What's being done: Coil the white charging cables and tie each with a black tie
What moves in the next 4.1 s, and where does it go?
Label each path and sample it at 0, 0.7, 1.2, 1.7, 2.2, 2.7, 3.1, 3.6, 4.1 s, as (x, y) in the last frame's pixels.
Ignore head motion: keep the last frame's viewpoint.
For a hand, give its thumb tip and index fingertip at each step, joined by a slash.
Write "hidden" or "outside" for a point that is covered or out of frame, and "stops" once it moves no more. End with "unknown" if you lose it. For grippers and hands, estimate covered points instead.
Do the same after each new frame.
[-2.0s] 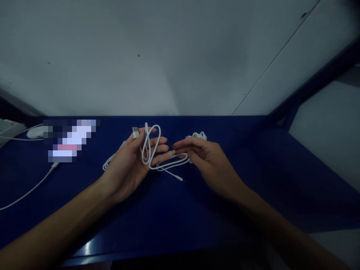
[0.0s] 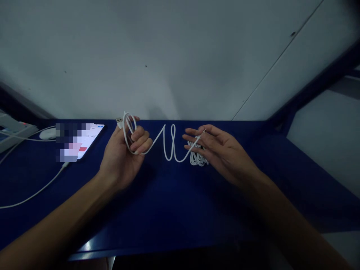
white charging cable: (157, 142) (164, 142) (168, 147) (175, 149) (176, 148) (179, 147) stops
left hand: (137, 124)/(134, 121) (148, 128)/(149, 123) (150, 128)/(155, 127) (162, 134)/(170, 137) (161, 136)/(172, 136) (165, 137)/(174, 137) (167, 139)/(173, 138) (162, 135)/(172, 135) (161, 136)/(168, 135)
right hand: (200, 134)/(198, 136) (186, 144)/(178, 135) (182, 157)/(175, 146) (185, 148)/(180, 145) (188, 144)/(183, 142) (191, 142)/(186, 140) (191, 142)/(185, 139) (191, 141)/(188, 140) (193, 140)/(190, 139)

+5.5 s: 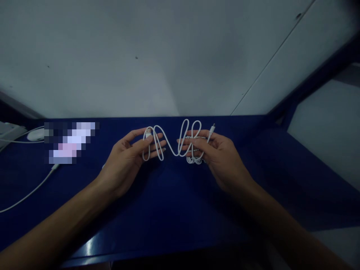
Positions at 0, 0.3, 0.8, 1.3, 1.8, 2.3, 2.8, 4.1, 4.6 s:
white charging cable: (175, 142) (176, 142) (175, 141) (174, 143) (173, 146) (173, 145) (173, 145) (169, 163) (169, 162)
left hand: (155, 138)/(153, 131) (155, 137)/(155, 130) (151, 134)/(152, 129) (154, 135)/(155, 131) (157, 135)/(157, 133) (156, 134)/(157, 132) (154, 131)/(154, 130) (172, 148)/(180, 144) (174, 147)/(183, 158)
right hand: (189, 137)/(186, 134) (189, 137)/(186, 134) (190, 136)/(187, 133) (187, 138)/(182, 136) (186, 139)/(180, 140) (187, 140)/(180, 140) (192, 135)/(181, 138) (173, 153)/(169, 158) (172, 154)/(167, 156)

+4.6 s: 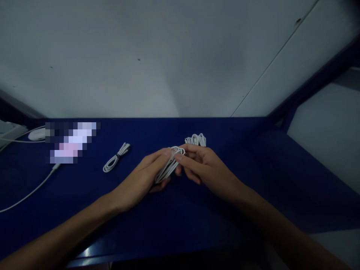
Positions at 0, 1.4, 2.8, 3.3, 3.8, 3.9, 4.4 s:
white charging cable: (170, 164) (182, 177) (184, 186) (146, 133) (137, 129) (145, 132) (162, 143)
black twist tie: hidden hidden hidden hidden (170, 136) (174, 132) (161, 145)
left hand: (175, 150)/(184, 160) (186, 167)/(187, 190) (188, 179)/(180, 205) (153, 131)/(148, 148) (143, 128)/(141, 140) (150, 132)/(147, 146) (162, 142)/(158, 163)
right hand: (174, 156)/(168, 158) (176, 161)/(189, 177) (176, 166)/(193, 180) (171, 136)/(172, 142) (171, 136)/(173, 141) (176, 133)/(178, 137) (167, 144)/(165, 150)

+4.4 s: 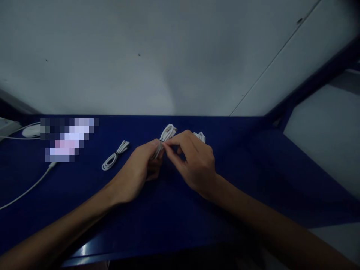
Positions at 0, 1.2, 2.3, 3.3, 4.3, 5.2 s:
white charging cable: (163, 141) (161, 143) (157, 159) (162, 140) (163, 154) (168, 143)
black twist tie: (162, 143) (158, 145) (164, 150) (167, 134) (169, 149) (171, 138)
left hand: (163, 139)/(159, 161) (159, 142)/(156, 158) (158, 149)/(150, 167) (166, 140)/(171, 139) (166, 145)/(168, 150) (170, 164)/(176, 145)
right hand: (168, 142)/(166, 148) (166, 146)/(162, 157) (164, 153)/(163, 155) (172, 137)/(169, 137) (175, 148)/(174, 156) (170, 136)/(174, 149)

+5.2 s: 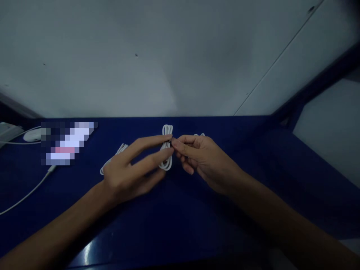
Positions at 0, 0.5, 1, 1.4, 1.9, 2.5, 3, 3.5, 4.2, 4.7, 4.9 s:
white charging cable: (166, 147) (163, 143) (165, 150) (164, 147) (164, 154) (162, 145) (162, 144) (160, 145) (166, 146) (164, 143) (164, 143)
black twist tie: (170, 142) (168, 145) (166, 146) (166, 149) (169, 147) (168, 145) hidden hidden (168, 147) (166, 145) (166, 145)
left hand: (169, 170)/(175, 150) (168, 147)/(170, 141) (163, 161)/(163, 149) (166, 145)/(172, 145) (160, 160)/(180, 154) (166, 148)/(161, 143) (169, 156)/(164, 145) (168, 150)/(161, 142) (167, 147)/(175, 143) (166, 144)/(170, 141) (166, 145)/(169, 140)
right hand: (169, 140)/(173, 153) (169, 144)/(174, 149) (168, 140)/(174, 153) (166, 148)/(171, 152) (167, 144)/(174, 160) (175, 142)/(171, 146) (167, 145)/(168, 153) (172, 148)/(165, 153) (168, 144)/(176, 148) (173, 145)/(174, 154) (174, 146)/(171, 153)

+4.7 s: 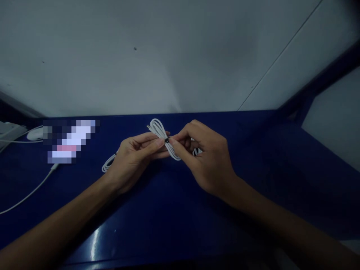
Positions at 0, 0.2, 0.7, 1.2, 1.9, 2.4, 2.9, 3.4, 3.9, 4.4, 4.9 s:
white charging cable: (165, 139) (164, 139) (162, 138) (168, 153) (169, 146) (168, 146) (168, 149) (173, 154) (176, 152) (175, 149) (169, 137)
black twist tie: (167, 140) (167, 140) (166, 140) (170, 152) (171, 145) (168, 146) (170, 147) (175, 153) (175, 150) (174, 149) hidden
left hand: (167, 140)/(171, 137) (167, 140)/(170, 136) (164, 138)/(171, 136) (171, 146)/(180, 138) (175, 157)/(173, 141) (174, 153)/(172, 145) (174, 156)/(173, 143) (176, 161)/(180, 147) (175, 157)/(181, 148) (176, 158)/(177, 145) (167, 138)/(172, 147)
right hand: (174, 141)/(175, 150) (175, 141)/(172, 149) (175, 145)/(170, 144) (166, 139)/(169, 145) (170, 136)/(174, 143) (170, 137)/(173, 143) (178, 131)/(185, 155) (178, 133)/(192, 162) (180, 133)/(187, 160) (176, 129)/(183, 148) (167, 138)/(164, 136)

